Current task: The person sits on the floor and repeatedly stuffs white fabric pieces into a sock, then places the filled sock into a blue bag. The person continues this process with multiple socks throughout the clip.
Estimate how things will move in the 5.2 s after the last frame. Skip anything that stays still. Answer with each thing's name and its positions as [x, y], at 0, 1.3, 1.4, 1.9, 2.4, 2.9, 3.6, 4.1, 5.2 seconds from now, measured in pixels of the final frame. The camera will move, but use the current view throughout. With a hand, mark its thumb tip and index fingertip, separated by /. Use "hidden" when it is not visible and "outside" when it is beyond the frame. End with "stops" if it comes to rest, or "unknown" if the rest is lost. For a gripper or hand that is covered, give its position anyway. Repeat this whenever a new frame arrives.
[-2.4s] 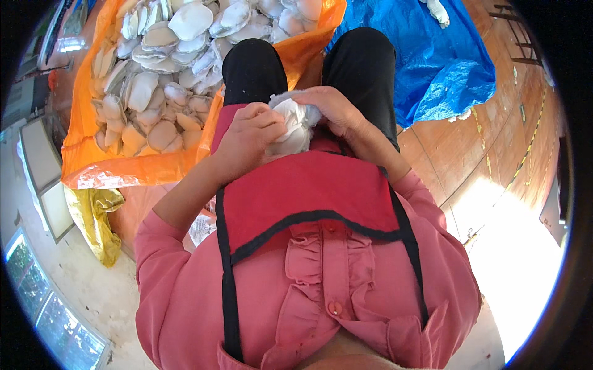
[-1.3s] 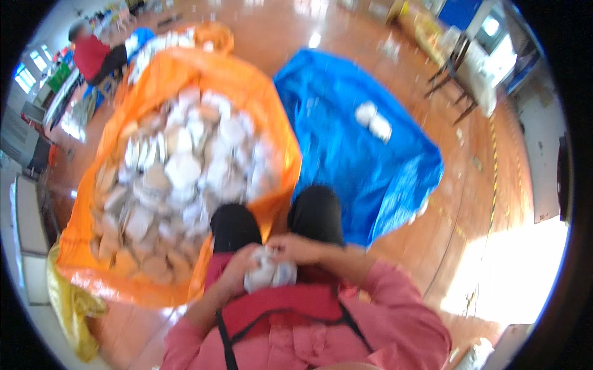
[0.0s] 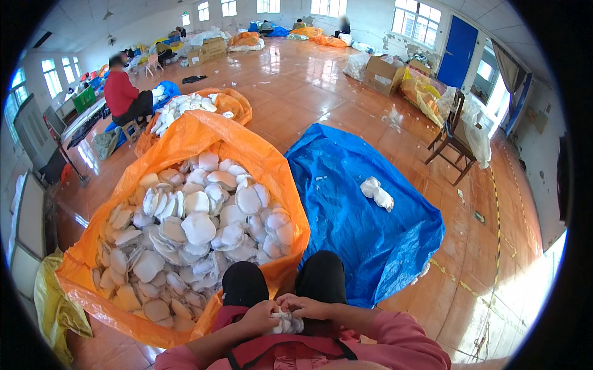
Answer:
white and grey plush toy skin: [287, 322] [285, 319] [286, 317] [285, 315] [281, 301] [278, 302] [292, 313] [279, 306] [275, 303]
left hand: [278, 318]/[276, 312] [278, 314]/[275, 308] [280, 313]/[277, 309] [281, 319]/[277, 312] [275, 293]/[274, 282] [275, 299]/[270, 277] [285, 308]/[282, 305] [272, 294]/[270, 293] [258, 292]/[260, 287]
right hand: [290, 319]/[285, 312] [283, 312]/[288, 303] [283, 311]/[287, 304] [280, 312]/[280, 298] [282, 311]/[288, 290] [283, 307]/[285, 288] [302, 298]/[295, 288] [287, 299]/[284, 294] [284, 309]/[284, 285]

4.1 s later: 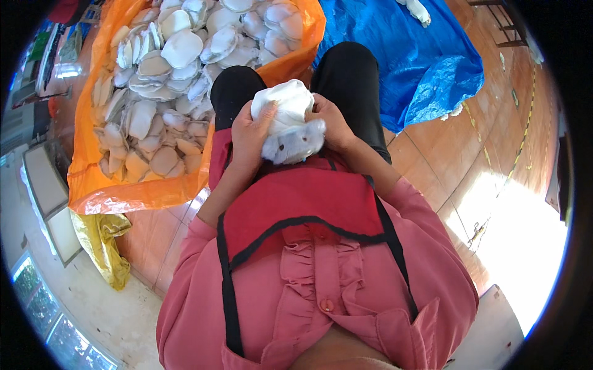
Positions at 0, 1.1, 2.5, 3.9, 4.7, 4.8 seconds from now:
white and grey plush toy skin: [288, 120] [282, 117] [279, 135] [289, 118] [290, 120] [297, 125]
left hand: [276, 104]/[275, 104] [258, 104]/[262, 97] [279, 136]/[276, 119] [309, 128]/[276, 108] [301, 122]/[272, 101] [304, 130]/[280, 105]
right hand: [298, 109]/[294, 102] [293, 126]/[291, 90] [304, 123]/[298, 112] [307, 120]/[301, 116] [317, 117]/[310, 117] [324, 123]/[316, 124]

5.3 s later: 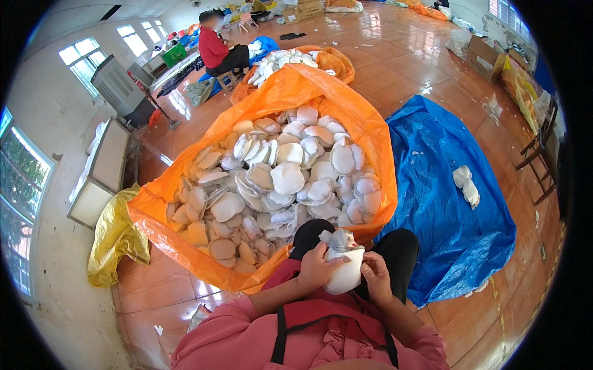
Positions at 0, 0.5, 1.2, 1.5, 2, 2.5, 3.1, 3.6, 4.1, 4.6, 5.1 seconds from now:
white and grey plush toy skin: [344, 263] [343, 267] [355, 269] [353, 269] [347, 255] [347, 275] [331, 255] [358, 250] [416, 304] [471, 231] [481, 222]
left hand: [349, 259]/[335, 250] [350, 264]/[334, 256] [357, 282]/[349, 265] [358, 280]/[341, 272] [351, 261]/[349, 252] [350, 273]/[357, 256] [326, 257]/[336, 246] [359, 241]/[365, 234] [357, 250]/[362, 245] [307, 237]/[306, 232] [293, 240]/[292, 235]
right hand: [362, 267]/[364, 254] [359, 268]/[356, 262] [379, 261]/[365, 249] [365, 266]/[365, 247] [359, 258]/[361, 243] [363, 263]/[355, 257] [350, 268]/[345, 266] [370, 261]/[376, 252] [421, 299]/[420, 299] [461, 248]/[459, 245] [391, 257]/[389, 253]

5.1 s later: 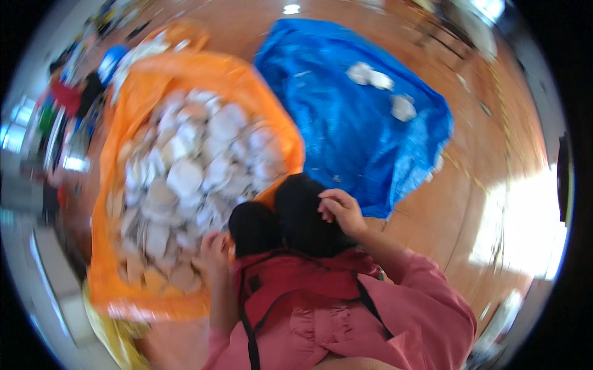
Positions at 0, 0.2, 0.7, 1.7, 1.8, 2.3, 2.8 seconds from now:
flat white fabric piece: [184, 177] [184, 177] [184, 177] [199, 157] [197, 158] [246, 203] [257, 203]
left hand: [222, 237]/[218, 233] [223, 234]/[222, 231] [219, 223]/[218, 222] [195, 171]/[194, 174] [197, 173]/[195, 175] [246, 231]/[249, 222] [212, 228]/[214, 222]
right hand: [327, 200]/[322, 197] [323, 213]/[316, 208] [330, 202]/[326, 198] [328, 199]/[324, 197] [326, 198]/[322, 196] [271, 197]/[267, 182] [283, 199]/[279, 181]

